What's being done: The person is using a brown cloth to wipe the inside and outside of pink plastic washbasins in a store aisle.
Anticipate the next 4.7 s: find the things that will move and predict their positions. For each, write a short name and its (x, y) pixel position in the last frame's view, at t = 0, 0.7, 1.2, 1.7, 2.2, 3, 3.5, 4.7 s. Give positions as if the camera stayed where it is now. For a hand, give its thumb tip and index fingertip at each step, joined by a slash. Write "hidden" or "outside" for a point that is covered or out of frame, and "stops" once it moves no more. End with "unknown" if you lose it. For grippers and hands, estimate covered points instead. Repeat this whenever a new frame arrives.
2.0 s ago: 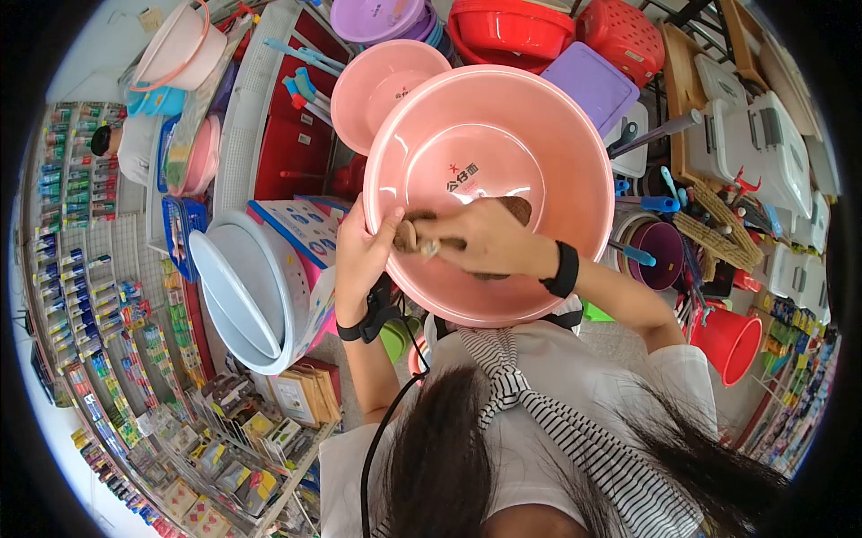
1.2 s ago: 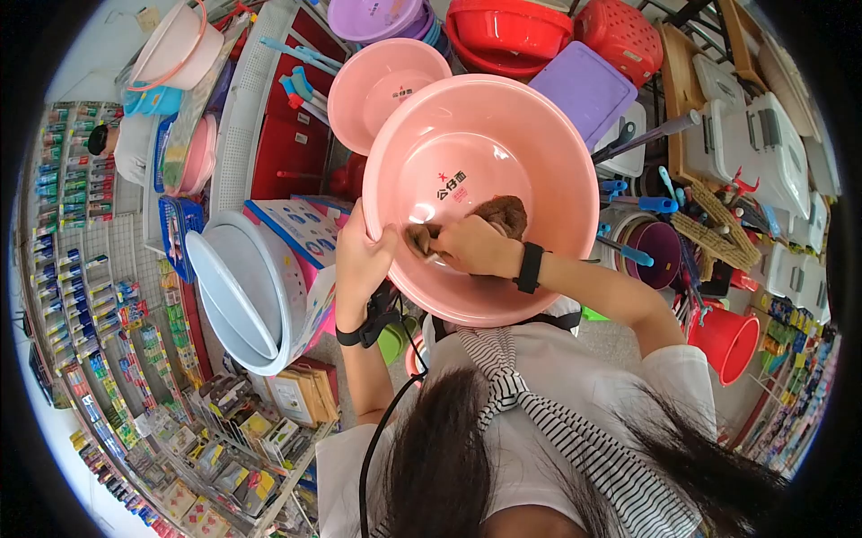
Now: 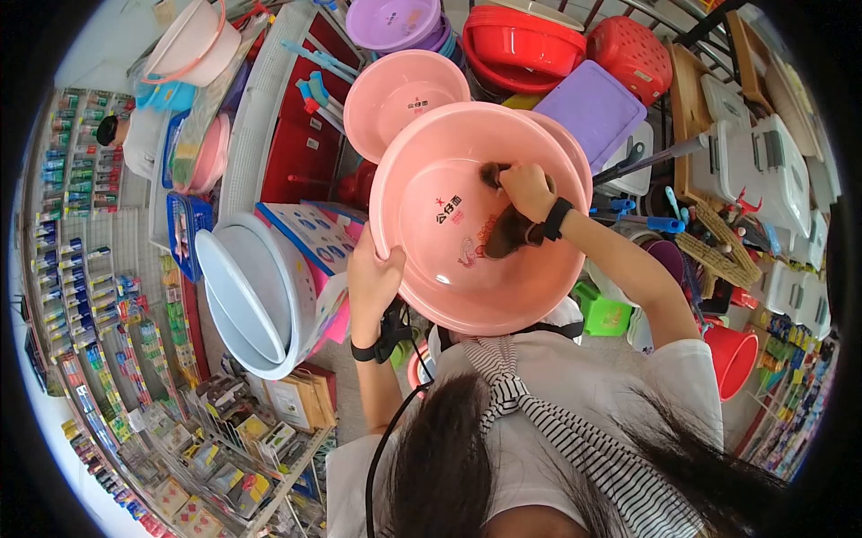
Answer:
pink plastic washbasin: (477, 217) (481, 211) (487, 213) (487, 215) (512, 201) (508, 190) (499, 193) (504, 196)
brown cloth: (512, 215) (465, 231) (465, 271) (474, 171) (413, 200) (470, 165) (479, 123) (535, 104)
left hand: (394, 242)/(389, 213) (393, 239)/(385, 210) (402, 236)/(398, 207) (400, 243)/(390, 218) (415, 246)/(403, 221) (409, 247)/(396, 220) (402, 246)/(389, 216) (411, 250)/(400, 223)
right hand: (508, 185)/(508, 183) (447, 206)/(432, 191) (446, 268)/(451, 265) (465, 191)/(457, 182) (425, 211)/(402, 187) (455, 118)/(456, 143) (470, 101)/(461, 92) (537, 87)/(531, 60)

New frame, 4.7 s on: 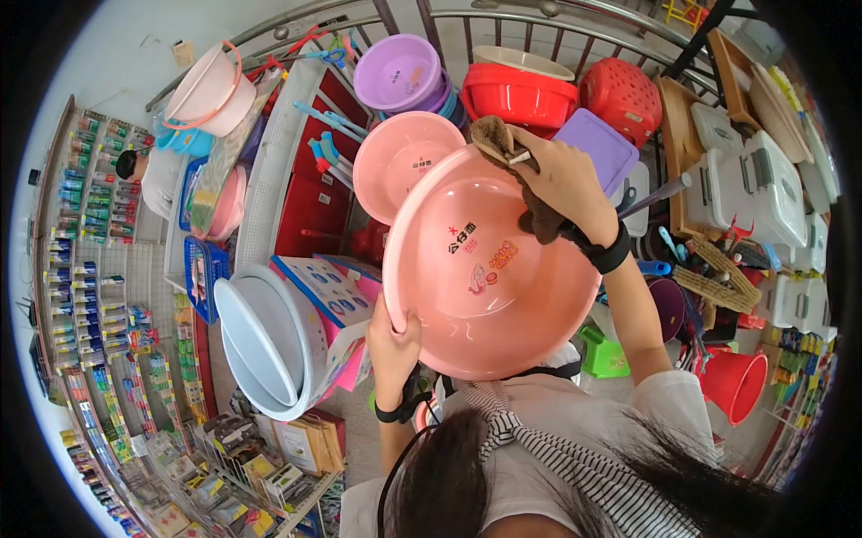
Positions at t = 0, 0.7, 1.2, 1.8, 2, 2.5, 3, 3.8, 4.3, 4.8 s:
pink plastic washbasin: (490, 260) (453, 181) (468, 247) (461, 235) (439, 244) (439, 245) (428, 247) (452, 231) (420, 239) (444, 241)
brown cloth: (516, 172) (514, 188) (486, 232) (425, 275) (488, 197) (503, 213) (480, 233) (411, 269) (517, 193) (456, 238)
left hand: (410, 308)/(401, 285) (399, 284)/(361, 267) (414, 271)/(379, 248) (407, 295)/(400, 301) (394, 296)/(382, 311) (382, 301)/(377, 313) (365, 295)/(358, 307) (399, 298)/(384, 317) (380, 305)/(363, 323) (391, 281)/(382, 287)
right hand: (517, 156)/(511, 130) (534, 193)/(524, 126) (502, 242)/(493, 186) (438, 296)/(404, 261) (498, 204)/(486, 165) (508, 208)/(492, 167) (493, 216)/(487, 174) (451, 281)/(417, 251) (513, 187)/(514, 154) (470, 251)/(466, 216)

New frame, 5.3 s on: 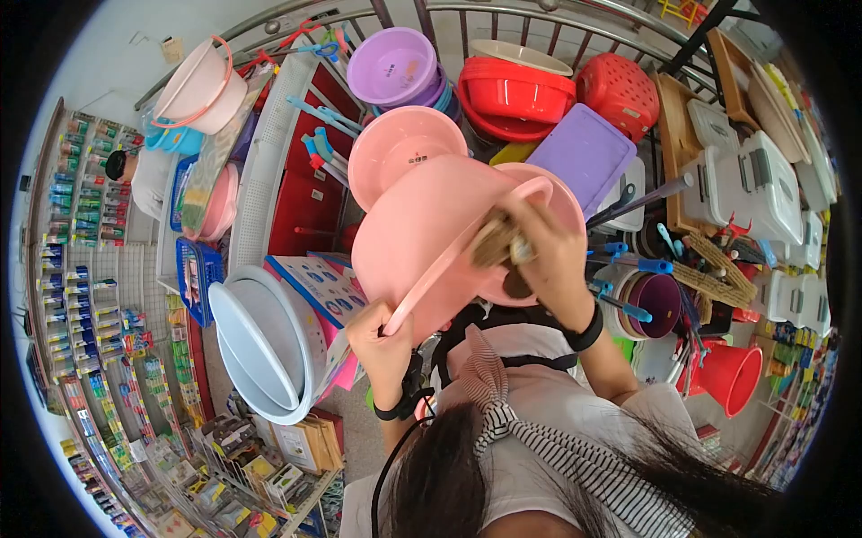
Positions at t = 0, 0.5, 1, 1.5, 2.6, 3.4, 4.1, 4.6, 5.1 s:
pink plastic washbasin: (438, 242) (442, 231) (464, 239) (461, 245) (441, 248) (433, 257) (421, 271) (423, 264) (414, 256)
brown cloth: (500, 249) (493, 269) (464, 298) (436, 287) (438, 269) (502, 241) (521, 240) (465, 265) (504, 252)
left hand: (400, 306)/(383, 325) (400, 306)/(379, 330) (434, 293)/(422, 300) (446, 283)/(434, 280) (424, 289)/(418, 298) (389, 307)/(376, 324) (339, 309)/(332, 323) (413, 296)/(404, 306) (384, 303)/(376, 317)
right hand: (499, 253)/(472, 219) (511, 239)/(499, 187) (479, 285)/(458, 245) (469, 306)/(452, 286) (469, 297)/(433, 261) (502, 230)/(499, 186) (511, 221)/(507, 193) (475, 286)/(466, 243) (493, 258)/(497, 211)

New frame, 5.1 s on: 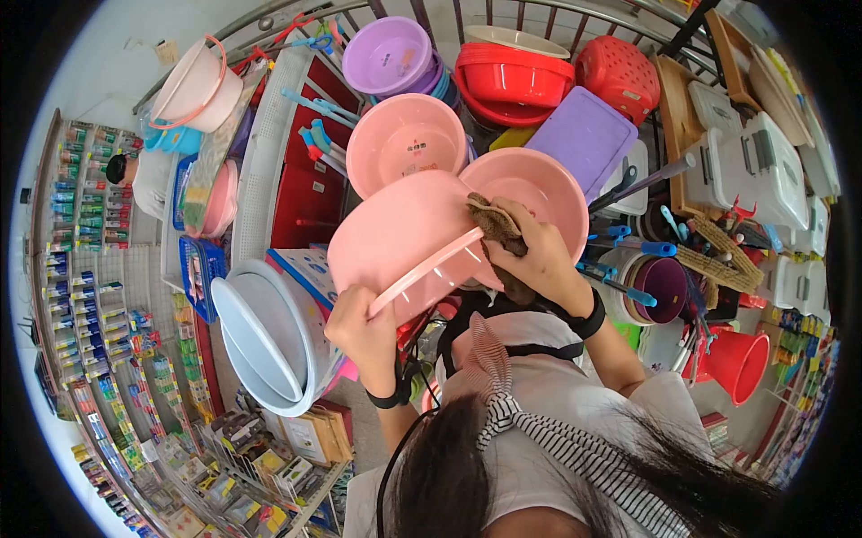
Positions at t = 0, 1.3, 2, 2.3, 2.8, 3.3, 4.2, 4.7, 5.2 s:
pink plastic washbasin: (408, 242) (401, 244) (399, 234) (408, 226) (445, 233) (435, 215) (423, 231) (457, 251) (455, 245)
brown cloth: (500, 235) (491, 263) (464, 302) (469, 313) (439, 204) (425, 272) (475, 230) (466, 188) (458, 187)
left hand: (380, 291)/(372, 305) (378, 288)/(378, 291) (351, 265)/(320, 259) (380, 260)/(336, 233) (403, 275)/(352, 247) (384, 282)/(353, 250) (387, 288)/(395, 287) (438, 298)/(423, 322) (427, 298)/(410, 328)
right hand: (489, 242)/(492, 194) (491, 277)/(491, 238) (460, 320)/(462, 288) (470, 332)/(455, 296) (454, 228)/(425, 187) (436, 300)/(415, 281) (484, 257)/(462, 230) (472, 209)/(450, 177) (462, 220)/(443, 185)

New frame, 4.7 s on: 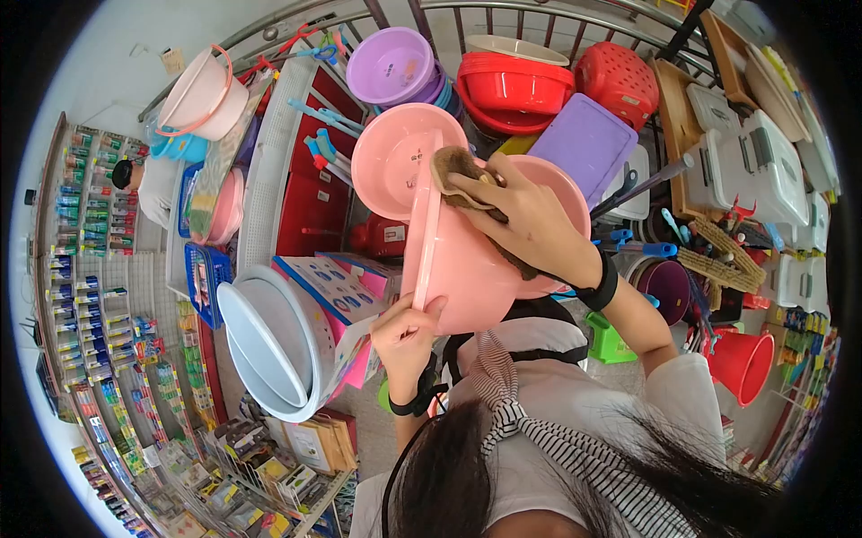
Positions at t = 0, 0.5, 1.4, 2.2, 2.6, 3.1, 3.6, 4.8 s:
pink plastic washbasin: (461, 253) (459, 247) (446, 232) (463, 214) (457, 223) (463, 211) (459, 222) (439, 230)
brown cloth: (469, 191) (461, 190) (499, 219) (490, 249) (486, 236) (451, 275) (454, 250) (486, 221)
left hand: (443, 300)/(429, 323) (433, 300)/(415, 329) (433, 300)/(414, 333) (456, 306)/(443, 255) (448, 289)/(434, 262) (436, 280)/(427, 262) (441, 295)/(428, 278) (423, 297)/(417, 286)
right hand: (475, 211)/(453, 181) (466, 222)/(447, 188) (499, 246)/(488, 214) (465, 269)/(468, 249) (488, 274)/(475, 229) (459, 305)/(433, 288) (463, 274)/(435, 255) (490, 240)/(474, 213)

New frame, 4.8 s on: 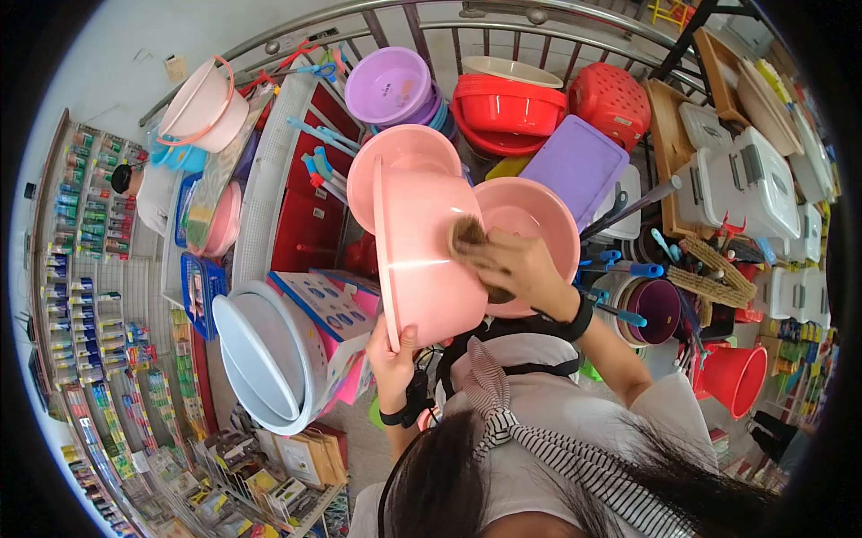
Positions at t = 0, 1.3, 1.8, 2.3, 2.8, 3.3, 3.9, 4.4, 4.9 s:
pink plastic washbasin: (428, 254) (448, 231) (435, 239) (418, 234) (385, 252) (435, 246) (438, 256) (444, 261) (436, 251)
brown cloth: (473, 246) (466, 296) (447, 328) (418, 270) (432, 318) (460, 196) (466, 196) (476, 230) (452, 249)
left hand: (412, 318)/(407, 307) (466, 337)/(441, 286) (418, 297)/(396, 259) (426, 309)/(385, 276) (384, 331)/(353, 287) (422, 335)/(417, 290) (424, 347)/(424, 300) (414, 348)/(405, 306) (411, 336)/(402, 295)
right hand: (477, 264)/(462, 239) (445, 309)/(453, 289) (445, 357)/(436, 338) (426, 289)/(406, 263) (454, 317)/(422, 320) (467, 229)/(441, 199) (466, 205)/(448, 180) (487, 246)/(463, 222) (458, 259)/(453, 237)

